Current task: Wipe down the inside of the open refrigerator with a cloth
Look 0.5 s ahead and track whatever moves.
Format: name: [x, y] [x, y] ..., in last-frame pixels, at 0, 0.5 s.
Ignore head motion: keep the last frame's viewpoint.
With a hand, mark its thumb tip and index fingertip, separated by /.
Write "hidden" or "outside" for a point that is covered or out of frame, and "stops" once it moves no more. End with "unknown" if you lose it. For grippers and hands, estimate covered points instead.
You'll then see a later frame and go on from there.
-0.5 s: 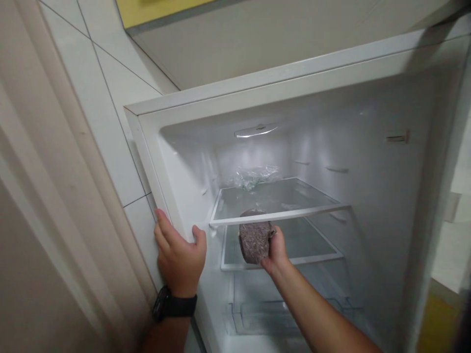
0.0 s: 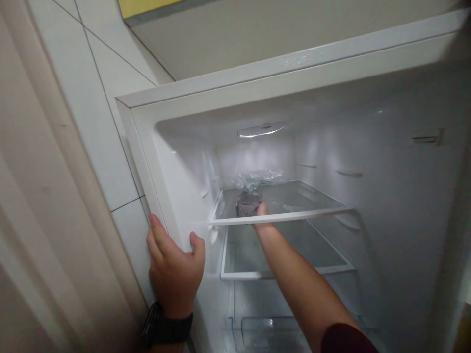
gray-brown patterned cloth: [248, 205] [231, 213]
right hand: [256, 194]/[250, 197] [241, 200]/[234, 201]

